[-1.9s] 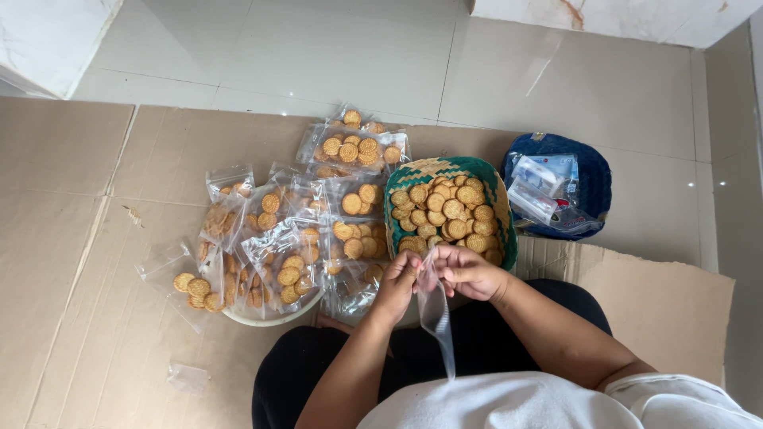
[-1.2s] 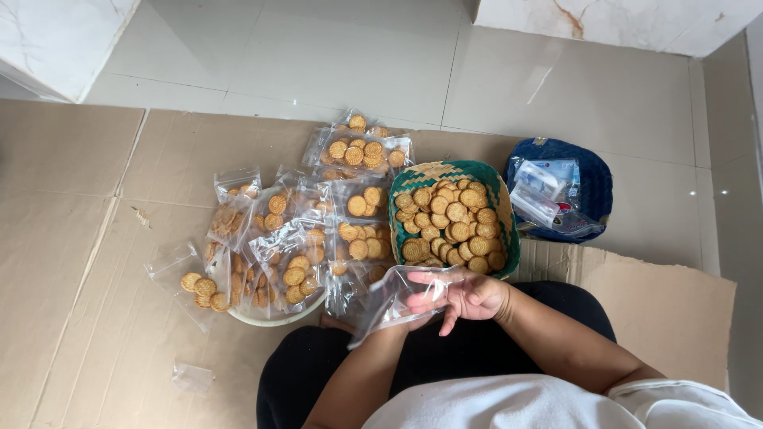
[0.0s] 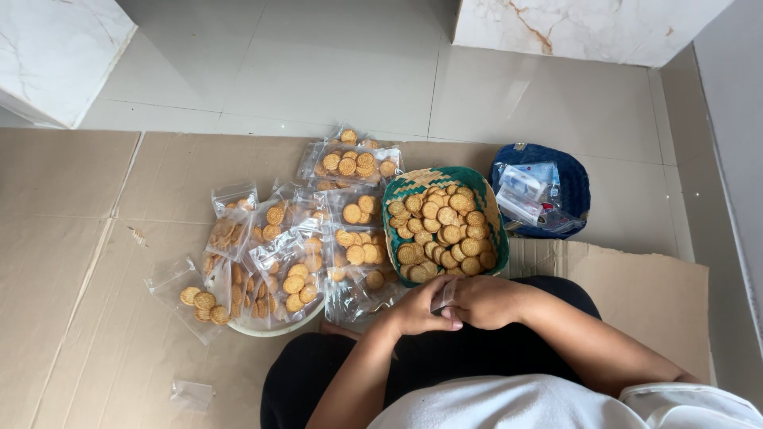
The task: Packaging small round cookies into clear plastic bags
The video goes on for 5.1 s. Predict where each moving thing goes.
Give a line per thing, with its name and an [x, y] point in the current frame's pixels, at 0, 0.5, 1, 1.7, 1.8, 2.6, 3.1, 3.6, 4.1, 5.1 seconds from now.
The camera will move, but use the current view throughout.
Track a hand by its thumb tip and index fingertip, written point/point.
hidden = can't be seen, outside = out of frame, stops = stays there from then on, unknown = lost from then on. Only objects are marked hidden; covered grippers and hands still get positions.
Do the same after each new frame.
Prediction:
clear plastic zip bag: [446, 298] [404, 279] [401, 284] [409, 286] [409, 287] [410, 286] [409, 284] [409, 284] [412, 287] [411, 293]
small round cookie: hidden hidden hidden [426, 227] [421, 233] [413, 301] [413, 297] [413, 299] [415, 302] [413, 310]
small round cookie: hidden hidden hidden hidden hidden hidden hidden [428, 234] [432, 216] [411, 288]
left hand: [463, 329]/[460, 276] [370, 257]/[418, 240] [352, 245]/[399, 240] [379, 246]/[423, 257] [382, 247]/[424, 259] [375, 247]/[422, 256] [369, 246]/[417, 251] [370, 246]/[419, 253] [376, 246]/[425, 257] [390, 249]/[433, 269]
right hand: [437, 315]/[451, 316] [449, 229]/[441, 214] [462, 239]/[458, 227] [430, 224]/[431, 214] [425, 232]/[426, 213] [427, 223]/[429, 219] [435, 250]/[435, 237] [431, 237]/[431, 232] [436, 214]/[436, 212] [414, 269]/[418, 273]

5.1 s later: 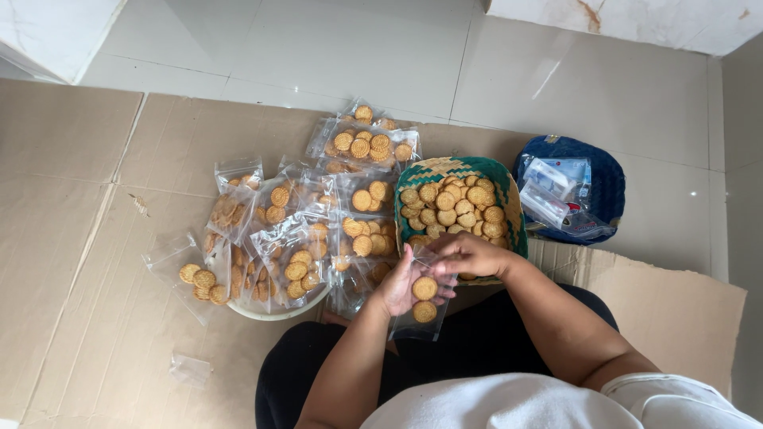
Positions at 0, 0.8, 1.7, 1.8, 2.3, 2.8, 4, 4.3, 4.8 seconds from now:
clear plastic zip bag: [423, 294] [444, 281] [437, 277] [437, 271] [427, 267] [423, 283] [443, 270] [446, 266] [445, 264]
small round cookie: [424, 312] [435, 303] [435, 294] [433, 290] [429, 285] [429, 303] [446, 289] [444, 289] [438, 285]
small round cookie: [424, 288] [445, 280] [437, 272] [435, 267] [420, 260] [414, 276] [434, 271] [427, 278] [427, 277]
left hand: [404, 243]/[449, 268] [430, 295]/[432, 284] [444, 288]/[444, 264] [440, 285]/[436, 266] [431, 275]/[427, 255] [434, 290]/[429, 274] [436, 297]/[437, 270] [435, 287]/[434, 278] [441, 285]/[443, 255]
right hand: [430, 271]/[433, 274] [463, 270]/[454, 267] [445, 269]/[429, 260] [445, 263]/[439, 254] [433, 266]/[430, 248] [435, 275]/[419, 265] [444, 267]/[437, 256] [438, 274]/[432, 269] [449, 265]/[456, 268]

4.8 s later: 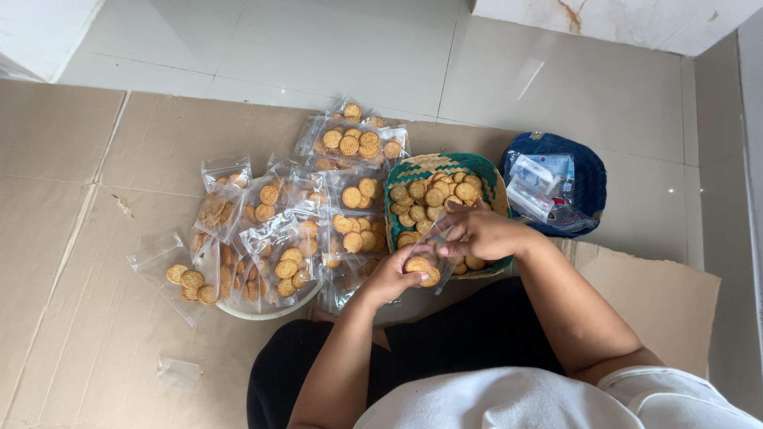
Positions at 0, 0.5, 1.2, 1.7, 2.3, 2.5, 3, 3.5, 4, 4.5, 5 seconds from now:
clear plastic zip bag: [434, 254] [425, 236] [417, 234] [425, 242] [428, 247] [428, 246] [427, 251] [431, 258] [426, 260] [428, 245] [428, 247]
small round cookie: [428, 275] [419, 264] [412, 261] [413, 270] [414, 274] [414, 275] [414, 276] [412, 280] [412, 282] [409, 271] [410, 274]
small round cookie: [417, 267] [406, 256] [399, 253] [403, 262] [405, 265] [405, 266] [407, 268] [406, 271] [406, 271] [401, 262] [402, 264]
small round cookie: hidden hidden hidden [466, 192] [468, 197] [464, 199] [444, 239] [433, 268] [428, 266] [422, 254] [423, 255]
left hand: [430, 275]/[432, 246] [418, 262]/[417, 230] [410, 261]/[409, 230] [410, 270]/[413, 240] [413, 273]/[419, 246] [413, 274]/[420, 247] [415, 277]/[424, 251] [412, 282]/[425, 262] [417, 279]/[428, 250] [410, 270]/[417, 239] [409, 272]/[417, 241]
right hand: [438, 253]/[445, 257] [446, 251]/[457, 247] [464, 242]/[464, 237] [477, 193]/[485, 176] [478, 194]/[478, 195] [471, 199]/[478, 184] [455, 234]/[439, 226] [449, 264]/[436, 261] [446, 251]/[434, 257] [466, 226]/[478, 219] [481, 227]/[479, 216]

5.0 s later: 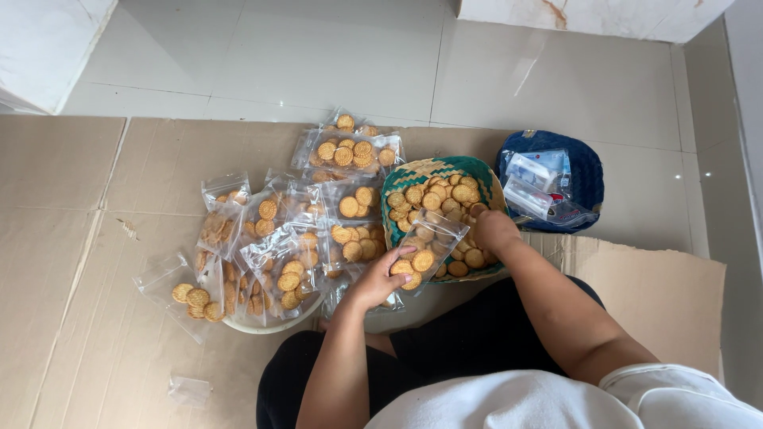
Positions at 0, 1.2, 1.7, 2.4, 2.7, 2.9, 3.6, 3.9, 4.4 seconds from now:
clear plastic zip bag: [427, 251] [414, 241] [418, 246] [422, 252] [422, 252] [427, 264] [417, 258] [416, 259] [423, 278]
small round cookie: [410, 279] [401, 272] [404, 274] [407, 278] [411, 280] [421, 292] [423, 283] [421, 285] [426, 306]
small round cookie: [402, 269] [390, 264] [395, 266] [398, 269] [401, 270] [410, 280] [410, 278] [407, 279] [412, 299]
small round cookie: [422, 260] [411, 252] [414, 255] [420, 261] [422, 262] [430, 271] [426, 263] [425, 263] [434, 285]
small round cookie: hidden hidden hidden [443, 226] [422, 247] [428, 257] [411, 249] [410, 248] [418, 270]
left hand: [409, 277]/[415, 246] [400, 272]/[401, 241] [404, 274]/[407, 244] [406, 277]/[414, 248] [412, 280]/[412, 255] [424, 284]/[421, 271] [427, 262]/[423, 241] [423, 264]/[423, 247] [437, 281]/[428, 265]
right hand: [480, 227]/[478, 216] [449, 219]/[440, 204] [440, 227]/[441, 211] [447, 221]/[450, 214] [446, 257]/[433, 238] [442, 262]/[436, 251] [419, 263]/[419, 245] [425, 262]/[423, 246] [432, 277]/[432, 275]

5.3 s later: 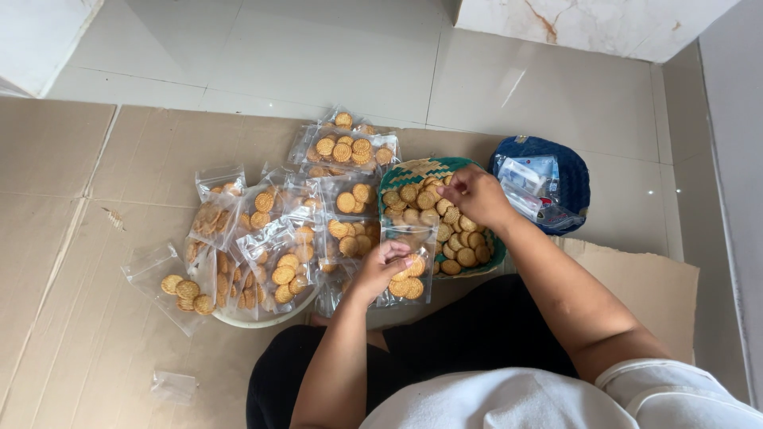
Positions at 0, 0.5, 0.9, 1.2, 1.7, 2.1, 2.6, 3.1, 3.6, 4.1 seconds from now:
clear plastic zip bag: [408, 261] [406, 246] [416, 253] [421, 258] [425, 260] [426, 264] stops
small round cookie: [412, 288] [416, 272] [418, 280] [419, 283] [419, 287] [418, 289] [420, 296] [422, 296] stops
small round cookie: [399, 285] [402, 272] [405, 279] [407, 281] [409, 285] [407, 287] [408, 291] stops
small round cookie: [414, 266] [412, 253] [419, 260] [422, 264] [425, 268] [426, 270] [427, 273] stops
small round cookie: [399, 269] [399, 258] [404, 262] [408, 265] [410, 268] [411, 270] [412, 272] stops
small round cookie: hidden hidden hidden [457, 201] [450, 210] [441, 240] [418, 252] [422, 255] [417, 250] [421, 255]
left hand: [411, 262]/[407, 246] [409, 265]/[403, 236] [415, 267]/[413, 238] [417, 272]/[418, 243] [418, 275]/[421, 247] [417, 277]/[422, 249] [424, 277]/[425, 253] [428, 281]/[431, 253] [428, 274]/[425, 245] [432, 280]/[428, 255]
right hand: [439, 193]/[453, 194] [455, 254]/[462, 245] [457, 242]/[460, 235] [463, 204]/[465, 193] [455, 212]/[461, 199] [444, 232]/[445, 228] [435, 255]/[430, 245] [428, 252]/[428, 247] [416, 237]/[420, 235] [426, 245]/[428, 246]

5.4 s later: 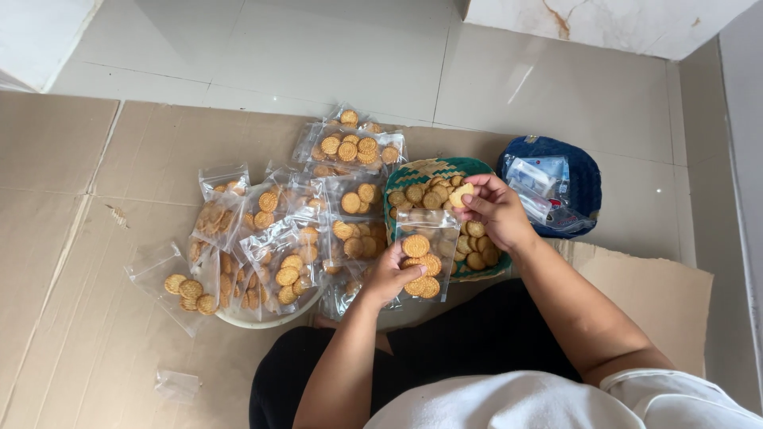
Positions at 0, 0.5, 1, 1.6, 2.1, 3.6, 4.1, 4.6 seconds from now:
clear plastic zip bag: [424, 254] [430, 259] [432, 263] [431, 272] [427, 273] [427, 266] [422, 282] [422, 286]
small round cookie: [428, 287] [427, 288] [426, 289] [423, 295] [419, 295] [424, 286] [427, 316] [438, 311]
small round cookie: [415, 285] [414, 287] [414, 287] [412, 293] [408, 293] [413, 285] [414, 312] [425, 314]
small round cookie: [429, 266] [432, 269] [433, 269] [433, 280] [428, 277] hidden [430, 292] [432, 291]
small round cookie: [412, 267] [416, 269] [416, 270] [417, 277] [414, 281] hidden [413, 296] [419, 300]
small round cookie: [416, 245] [422, 250] [422, 251] [426, 261] [422, 258] [419, 252] [418, 273] [411, 278]
small round cookie: [461, 197] [475, 192] [455, 213] [449, 251] [448, 242] [441, 253] [437, 270] [430, 269]
left hand: [426, 271]/[419, 242] [428, 277]/[425, 244] [428, 276]/[427, 245] [434, 279]/[435, 255] [434, 264]/[428, 262] [429, 260]/[428, 251] [426, 269]/[419, 267] [416, 256]/[416, 256]
right hand: [464, 196]/[465, 180] [473, 198]/[479, 176] [455, 210]/[463, 202] [455, 267]/[438, 253] [444, 247]/[441, 239] [450, 254]/[437, 248] [429, 250]/[437, 224] [417, 253]/[420, 249]

